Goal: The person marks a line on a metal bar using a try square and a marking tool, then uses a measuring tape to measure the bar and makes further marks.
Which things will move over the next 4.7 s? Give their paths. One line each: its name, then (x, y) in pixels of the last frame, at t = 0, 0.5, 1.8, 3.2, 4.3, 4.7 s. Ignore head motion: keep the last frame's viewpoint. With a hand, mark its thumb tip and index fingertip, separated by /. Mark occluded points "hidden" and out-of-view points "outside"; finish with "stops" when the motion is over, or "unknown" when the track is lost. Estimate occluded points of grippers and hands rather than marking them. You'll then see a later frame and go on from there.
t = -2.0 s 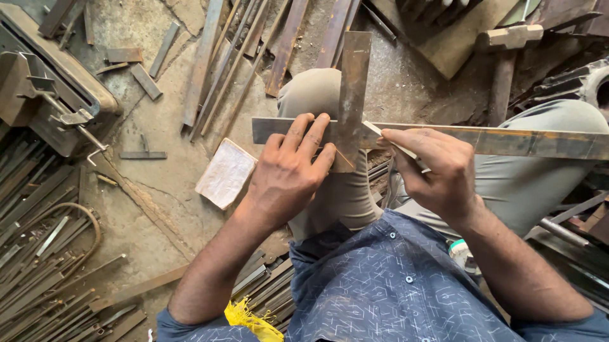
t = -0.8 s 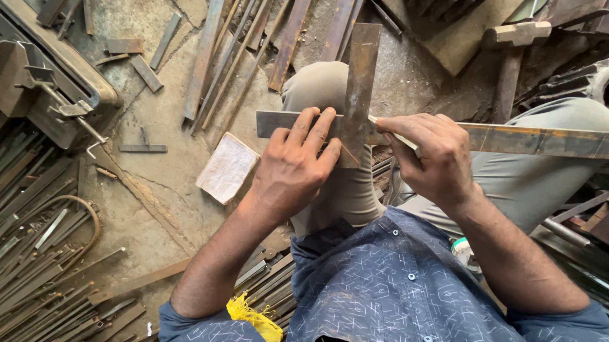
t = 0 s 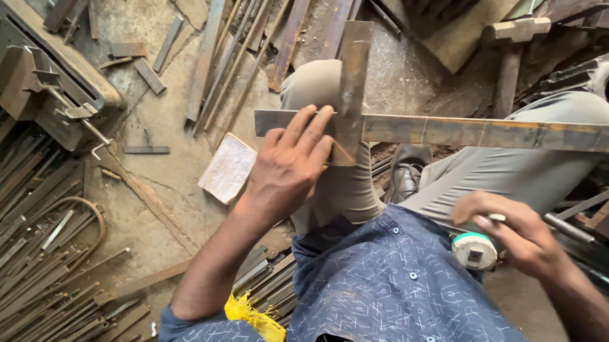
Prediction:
steel try square: (351, 95) (234, 68) (286, 134) (313, 88) stops
white chalk marking stick: (495, 219) (532, 242) (550, 181) (553, 180) (550, 172) (549, 171)
green and white tape measure: (474, 252) (470, 250) (589, 171) (566, 163) (573, 155) (575, 153)
left hand: (320, 163)/(324, 137) (280, 163)/(250, 131) (293, 182)/(272, 124) (286, 158)/(292, 130) stops
right hand: (480, 223)/(464, 225) (477, 270)/(480, 236) (551, 192)/(543, 159) (543, 195)/(531, 161) (552, 186)/(547, 146) (553, 184)/(548, 143)

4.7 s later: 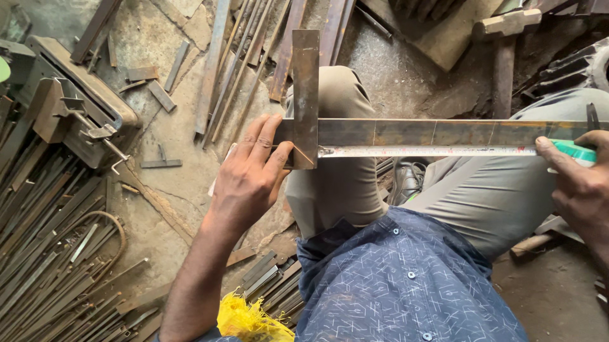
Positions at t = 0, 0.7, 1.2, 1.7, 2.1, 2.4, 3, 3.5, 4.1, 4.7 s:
steel try square: (305, 101) (306, 103) (307, 103) (307, 104) (305, 103) (305, 102) (304, 102) (300, 103) (310, 101) (276, 89)
white chalk marking stick: (552, 171) (549, 169) hidden hidden hidden (553, 182) (550, 173) (573, 185) (595, 222) (435, 240)
green and white tape measure: (572, 153) (561, 145) (526, 145) (525, 147) (558, 151) (564, 160) (570, 157) (588, 164) (598, 199) hidden
left hand: (285, 172)/(286, 141) (283, 173)/(283, 141) (281, 171)/(282, 141) (282, 170)/(282, 143) (281, 173)/(280, 146) (282, 174)/(281, 145) (284, 174)/(282, 144) (283, 172)/(280, 144) (290, 172)/(288, 143) (297, 159)/(285, 132)
right hand: (557, 183)/(548, 142) (532, 185)/(525, 150) (515, 157)/(500, 138) (515, 161)/(501, 141) (531, 165)/(521, 158) (535, 189)/(524, 165) (551, 190)/(540, 145) (569, 187)/(554, 160) (578, 223)/(562, 186) (418, 231)/(419, 183)

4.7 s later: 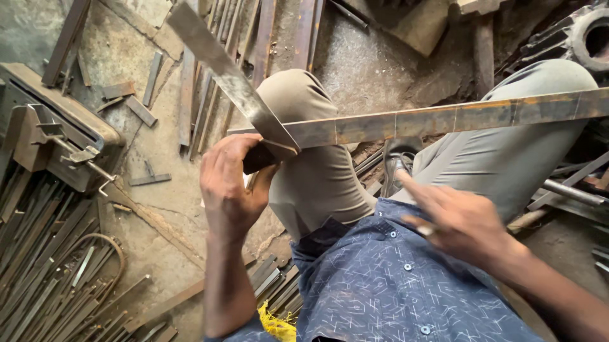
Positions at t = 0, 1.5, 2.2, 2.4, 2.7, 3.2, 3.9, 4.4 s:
steel try square: (243, 95) (324, 118) (302, 148) (313, 170) (342, 136) (349, 119) stops
white chalk marking stick: (423, 229) (484, 256) (488, 213) (530, 192) (553, 153) (549, 149) (548, 147) (546, 143)
green and white tape measure: hidden (465, 244) (464, 187) (533, 164) (564, 124) (561, 122) (561, 120) (559, 117)
left hand: (275, 163)/(257, 138) (354, 194)/(332, 155) (364, 169)/(360, 166) (351, 171)/(283, 164) (383, 160)/(330, 142) (380, 151)/(339, 133) (380, 152)/(342, 133) (379, 155)/(346, 132)
right hand: (407, 222)/(402, 173) (464, 254)/(469, 232) (452, 206)/(448, 169) (534, 200)/(501, 161) (556, 150)/(536, 122) (561, 141)/(532, 117) (556, 141)/(532, 116) (559, 132)/(534, 112)

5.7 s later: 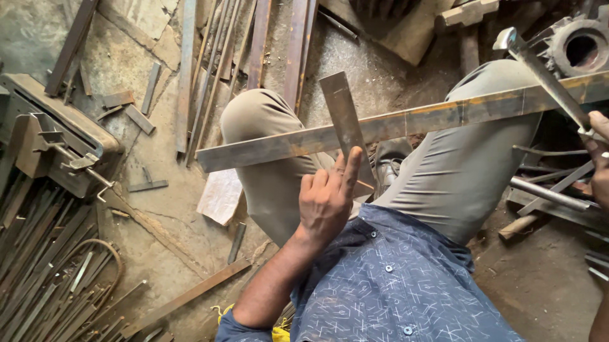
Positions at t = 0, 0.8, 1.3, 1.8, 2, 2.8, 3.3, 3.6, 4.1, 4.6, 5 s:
steel try square: (347, 131) (294, 136) (322, 103) (327, 104) stops
white chalk marking stick: (604, 155) (599, 144) (531, 170) (539, 150) (532, 144) (515, 146) (515, 145) (515, 145) (518, 143) (517, 142) (527, 176)
green and white tape measure: (596, 137) (600, 113) (538, 145) (548, 121) (541, 113) (523, 117) (525, 118) (525, 118) (526, 117) (526, 115) (533, 153)
left hand: (343, 179)/(355, 145) (307, 211)/(301, 177) (308, 172)/(318, 149) (305, 179)/(320, 152) (304, 178)/(321, 151) (307, 176)/(325, 154) stops
right hand: (594, 137)/(593, 119) (570, 140)/(559, 109) (544, 159)/(511, 138) (552, 149)/(519, 120) (551, 137)/(518, 113) (527, 133)/(497, 114) (527, 132)/(500, 113) (530, 130)/(502, 113) (521, 126)/(504, 112) (523, 126)/(504, 113) (536, 152)/(502, 142)

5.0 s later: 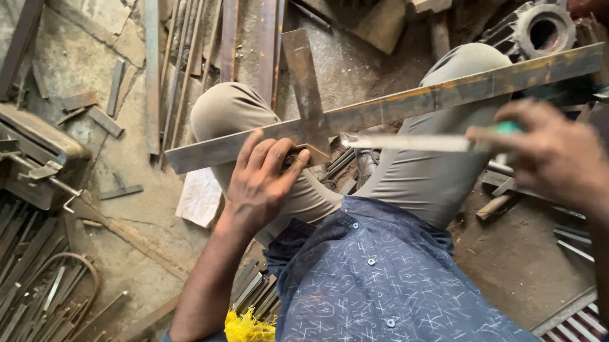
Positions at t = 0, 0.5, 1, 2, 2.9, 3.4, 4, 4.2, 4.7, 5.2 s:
steel try square: (307, 99) (306, 101) (305, 102) (306, 103) (307, 101) (276, 105) (249, 175) (321, 162) (124, 184) (239, 124)
white chalk marking stick: (501, 159) (440, 204) (384, 136) (349, 123) (352, 135) (465, 199) (470, 176) (424, 189) hidden hidden
green and white tape measure: (504, 136) (424, 226) (424, 226) (424, 226) (424, 226) (424, 226) (436, 174) (384, 172) (461, 144) (515, 111)
left hand: (289, 174)/(305, 151) (288, 174)/(304, 152) (285, 177)/(303, 155) (291, 180)/(305, 157) (291, 178)/(304, 154) (263, 178)/(271, 149) (295, 227)/(268, 204) (354, 215)/(328, 187) (175, 272)/(184, 229) (234, 199)/(234, 167)
right hand: (507, 134)/(475, 127) (433, 201)/(420, 176) (382, 131)/(371, 137) (344, 121)/(337, 113) (347, 135)/(341, 126) (442, 205)/(430, 208) (440, 197)/(432, 158) (383, 190)/(397, 159) (455, 165)/(434, 142) (499, 148)/(479, 119)

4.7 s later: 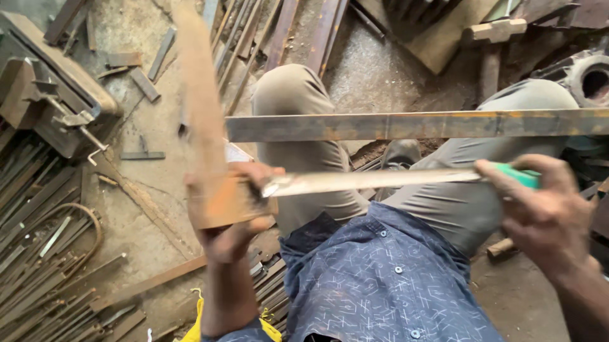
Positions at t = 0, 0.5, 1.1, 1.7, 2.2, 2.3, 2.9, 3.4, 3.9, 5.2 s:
steel try square: (209, 128) (312, 103) (313, 103) (319, 102) (324, 101) (325, 101) (328, 102) (329, 101) (325, 104) (330, 102)
green and white tape measure: (516, 178) (567, 160) (567, 159) (567, 155) (573, 158) (574, 157) (575, 159) (522, 149) (464, 138) (531, 138)
left hand: (238, 226)/(248, 187) (283, 175)/(294, 143) (284, 173)/(300, 143) (287, 171)/(306, 143) (292, 170)/(312, 143) (292, 170)/(313, 143) (294, 169)/(315, 142) (293, 173)/(309, 142) (299, 176)/(311, 149) (296, 174)/(313, 145)
right hand: (501, 197)/(488, 169) (541, 192)/(529, 159) (550, 181)/(539, 153) (549, 172)/(539, 149) (547, 177)/(546, 150) (546, 174)/(547, 150) (546, 177)/(549, 152) (529, 169)/(526, 142) (468, 150)/(447, 132) (505, 157)/(488, 139)

